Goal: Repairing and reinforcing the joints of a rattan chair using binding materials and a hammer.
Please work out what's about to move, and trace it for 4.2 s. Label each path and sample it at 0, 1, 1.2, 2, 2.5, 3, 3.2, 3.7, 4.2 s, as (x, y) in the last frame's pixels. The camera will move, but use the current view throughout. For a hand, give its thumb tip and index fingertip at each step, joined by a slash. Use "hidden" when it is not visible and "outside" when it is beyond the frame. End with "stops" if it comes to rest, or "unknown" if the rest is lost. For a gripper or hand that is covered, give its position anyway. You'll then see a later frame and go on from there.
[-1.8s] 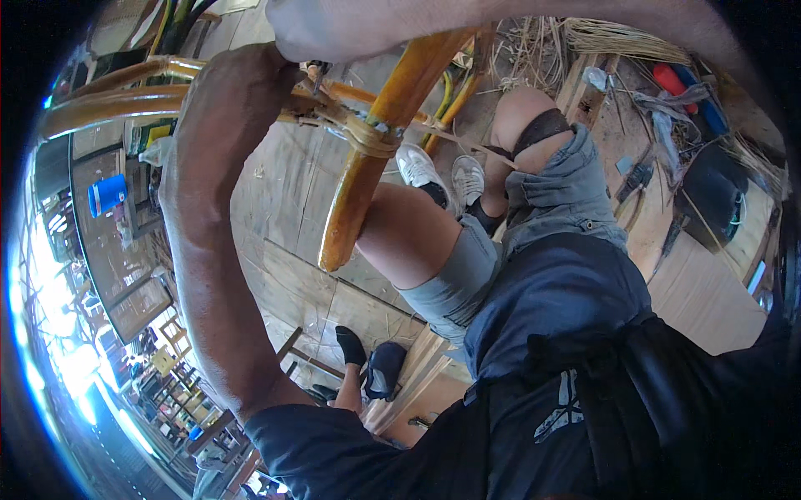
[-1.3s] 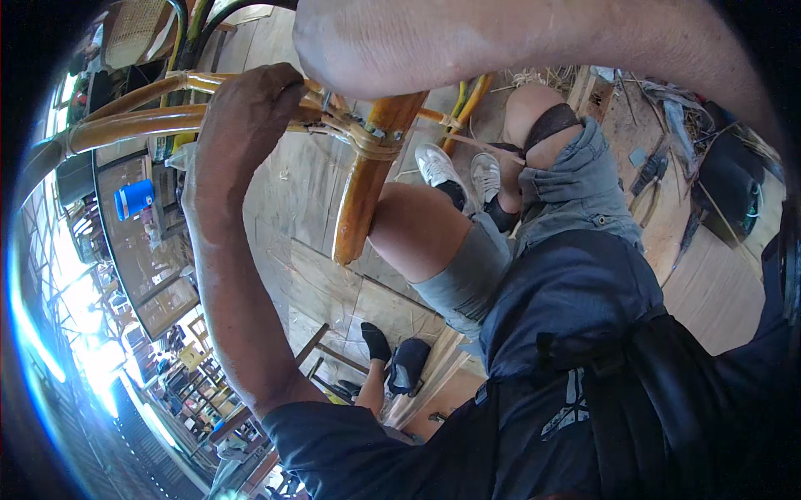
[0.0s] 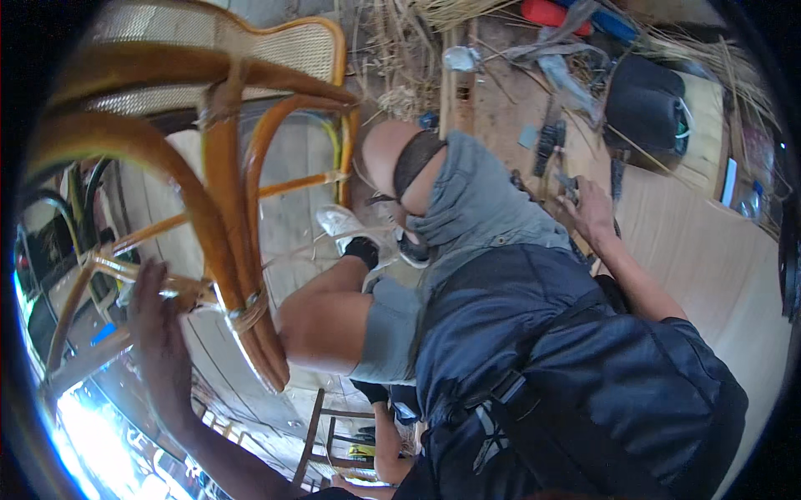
rattan chair with cane seat: (213, 175) (229, 299) stops
thin rattan binding strip: (319, 244) (319, 244) (319, 244) (319, 244) (319, 244) (340, 242) (332, 253) (335, 256) (340, 261)
black-handled metal nippers: (569, 190) (574, 228) stops
left hand: (161, 320)/(156, 288) (463, 208)/(452, 191) (472, 197)/(462, 181) (437, 228)/(439, 209) (350, 282)/(354, 276) (281, 257)/(292, 252) (276, 260)/(288, 255) (281, 258)/(291, 255) (286, 260)/(299, 260)
right hand: (557, 198)/(572, 178) (529, 148)/(527, 136) (504, 155)/(498, 139) (445, 197)/(432, 169) (465, 106)/(463, 94) (495, 67)/(492, 56) (430, 129)/(415, 112) (295, 230)/(279, 220) (273, 235)/(249, 239)

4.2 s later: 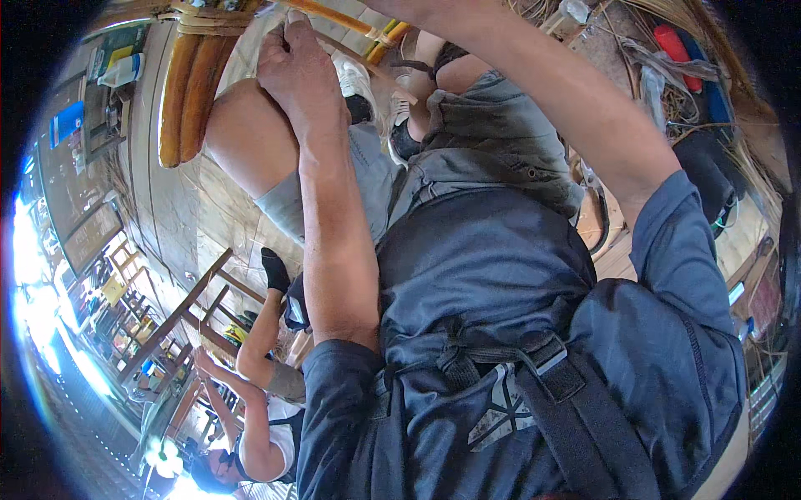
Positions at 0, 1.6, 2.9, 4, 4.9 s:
rattan chair with cane seat: (210, 25) (210, 25) (210, 25) (231, 15) outside
thin rattan binding strip: (350, 52) (342, 79) (305, 94) (170, 47) (238, 24)
left hand: (296, 21)/(306, 36) (305, 40)/(324, 44) (297, 80)/(316, 95) (147, 42)/(164, 37) (175, 11)/(183, 12)
right hand: outside outside (530, 22)/(529, 4) (132, 13)/(131, 9) (266, 19)/(264, 46)

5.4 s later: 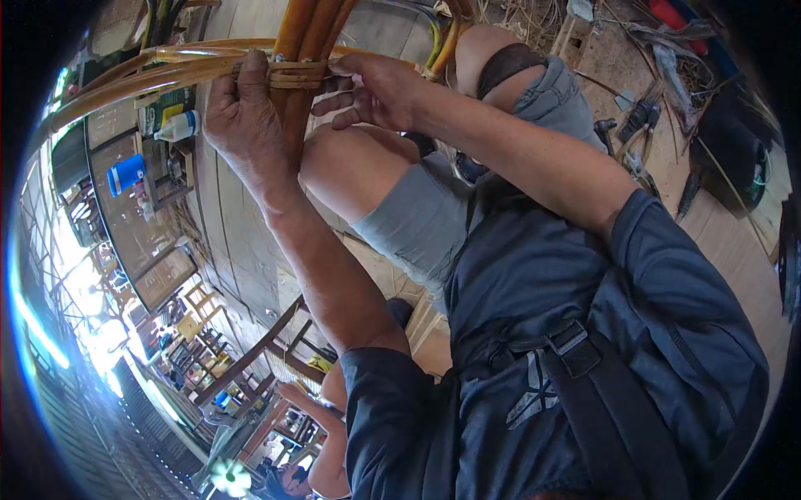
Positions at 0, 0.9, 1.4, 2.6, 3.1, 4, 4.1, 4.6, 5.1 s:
rattan chair with cane seat: (300, 44) (304, 40) (312, 32) (341, 24) (337, 30) stops
thin rattan binding strip: (319, 70) (316, 71) (314, 68) hidden (422, 112) (405, 87) (423, 79) (432, 23) (437, 38)
dark-handled knife: (688, 194) (688, 194) (688, 194) hidden hidden (649, 137) (650, 130) (445, 85) (392, 69)
left hand: (257, 54)/(265, 58) (266, 48)/(260, 53) (256, 56)/(265, 65) (263, 69)/(260, 63) (353, 96)/(352, 58) (382, 88)/(378, 75) (386, 82)/(379, 72) (376, 59)/(377, 61) (373, 76)/(381, 65)
right hand: (333, 64)/(312, 76) (335, 83)/(341, 59) (356, 82)/(359, 57) (457, 69)/(437, 49) (670, 142)/(670, 130) (656, 138)/(651, 129) (659, 118)/(653, 113) (436, 110)/(434, 74) (392, 93)/(389, 54)

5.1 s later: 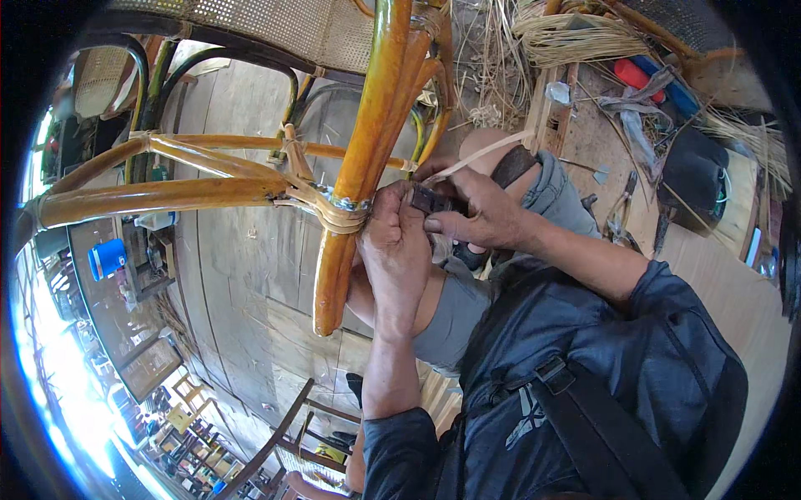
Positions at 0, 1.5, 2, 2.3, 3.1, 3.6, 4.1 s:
thin rattan binding strip: (463, 160) (448, 166) hidden hidden (461, 155) (421, 207) (472, 169)
dark-handled knife: (432, 200) (547, 180) (461, 269) (458, 255) (469, 194) (578, 107) (448, 196)
left hand: (407, 202)/(412, 188) (420, 193)/(420, 191) (439, 200)/(429, 193) (399, 217)/(393, 192) (416, 192)/(412, 188) (412, 213)/(411, 213) (410, 210)/(414, 205)
right hand: (431, 222)/(418, 178) (545, 157)/(535, 139) (481, 167)/(476, 152) (490, 146)/(487, 136) (468, 219)/(453, 173) (585, 75)/(577, 74) (444, 230)/(429, 184)

